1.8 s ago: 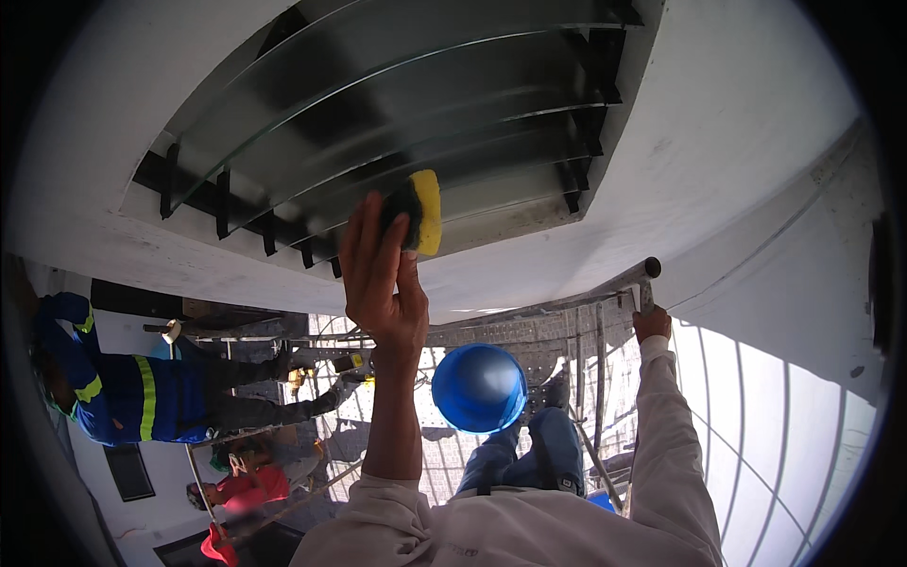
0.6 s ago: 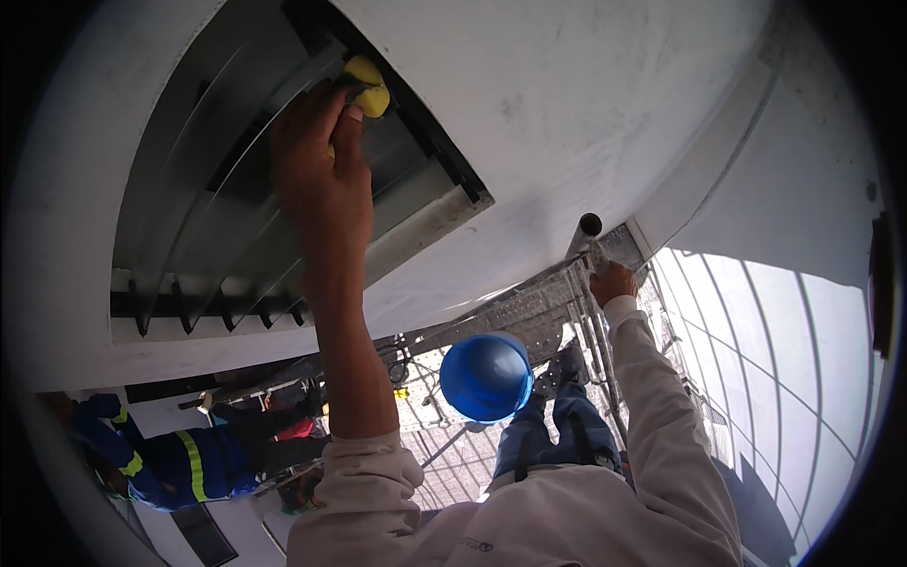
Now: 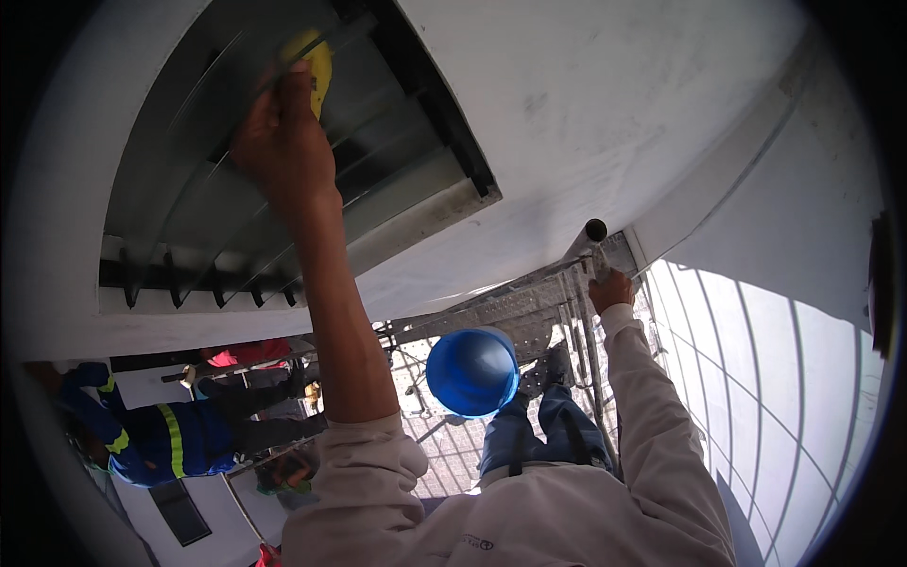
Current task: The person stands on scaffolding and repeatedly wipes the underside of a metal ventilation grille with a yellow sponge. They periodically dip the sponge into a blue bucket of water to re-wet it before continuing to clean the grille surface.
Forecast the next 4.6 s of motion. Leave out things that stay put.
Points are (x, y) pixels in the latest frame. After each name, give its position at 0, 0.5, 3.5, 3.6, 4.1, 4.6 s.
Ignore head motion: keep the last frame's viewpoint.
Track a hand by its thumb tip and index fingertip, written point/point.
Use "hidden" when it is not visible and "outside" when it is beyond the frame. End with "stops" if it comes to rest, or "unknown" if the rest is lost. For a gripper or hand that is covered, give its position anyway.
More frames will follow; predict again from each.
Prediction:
yellow sponge with dark scouring pad: (310, 68) (338, 43) (335, 41) (291, 75) (274, 18) outside
left hand: (329, 49)/(317, 48) (331, 35)/(329, 35) (317, 56)/(352, 21) (263, 131)/(286, 97) (271, 49)/(258, 39) outside/(271, 12)
right hand: (592, 280)/(602, 274) (593, 279)/(604, 273) (570, 279)/(573, 273) (583, 272)/(583, 267) (595, 281)/(604, 276) (596, 279)/(604, 273)

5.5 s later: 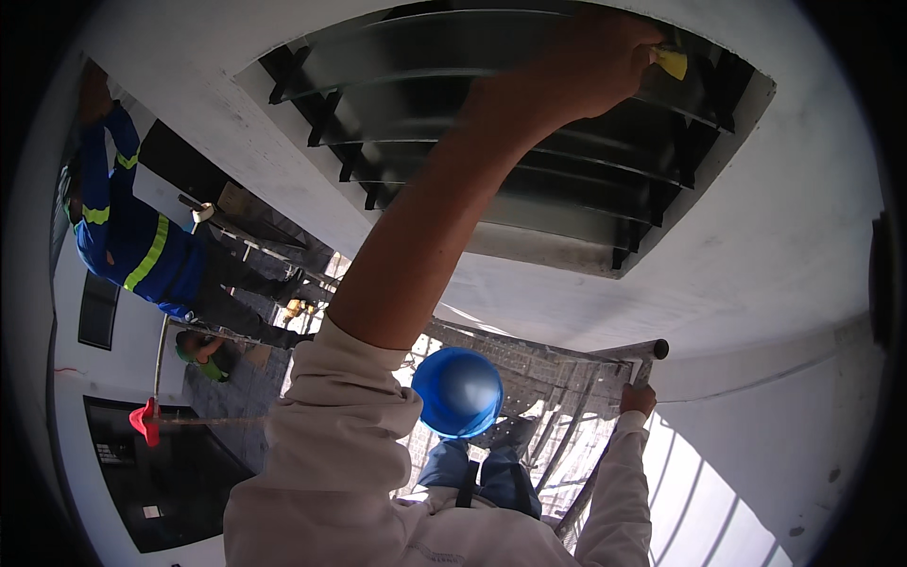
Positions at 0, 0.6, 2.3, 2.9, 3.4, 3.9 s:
yellow sponge with dark scouring pad: (669, 62) (346, 33) (505, 410) (493, 422) (480, 436) (465, 428)
left hand: (646, 50)/(643, 43) (332, 45)/(333, 29) (507, 420)/(510, 406) (487, 424)/(491, 419) (472, 425)/(483, 425) (464, 417)/(468, 418)
right hand: (627, 385)/(637, 386) (628, 384)/(638, 384) (650, 366)/(654, 382) (650, 370)/(654, 386) (646, 366)/(654, 385) (653, 371)/(660, 392)

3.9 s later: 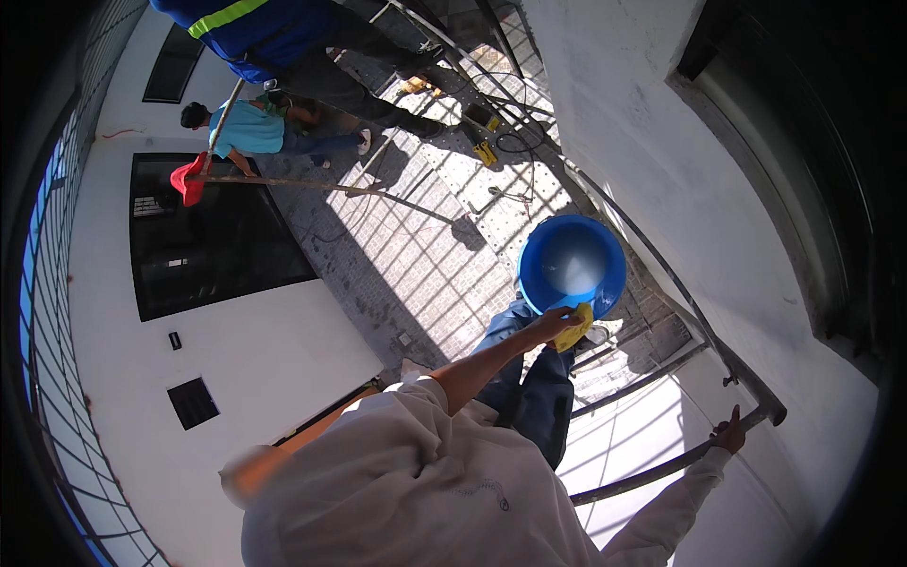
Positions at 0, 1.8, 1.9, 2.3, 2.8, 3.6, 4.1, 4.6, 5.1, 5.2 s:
yellow sponge with dark scouring pad: (572, 327) (566, 273) (561, 270) (554, 276) (559, 269) (558, 295) (572, 304) (557, 318) (558, 318) (578, 317)
left hand: (583, 319)/(578, 316) (568, 283)/(569, 281) (562, 278)/(563, 276) (552, 282)/(555, 280) (561, 278)/(554, 272) (562, 306)/(560, 306) (582, 300)/(574, 310) (572, 323)/(564, 320) (569, 338)/(563, 332) (569, 338)/(564, 333)

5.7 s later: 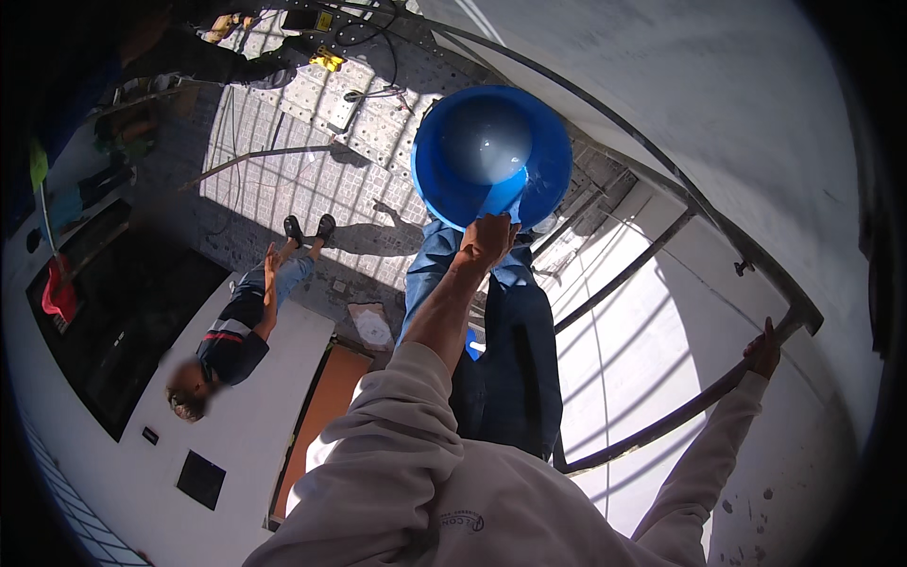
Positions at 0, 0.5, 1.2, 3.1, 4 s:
yellow sponge with dark scouring pad: (499, 227) (501, 225) (516, 204) hidden hidden
left hand: (519, 228)/(506, 230) (522, 225)/(506, 224) (517, 228)/(508, 196) unknown
right hand: (771, 316)/(766, 336) (749, 308)/(742, 323) (733, 294)/(725, 305) (736, 286)/(730, 298) (733, 289)/(731, 294)

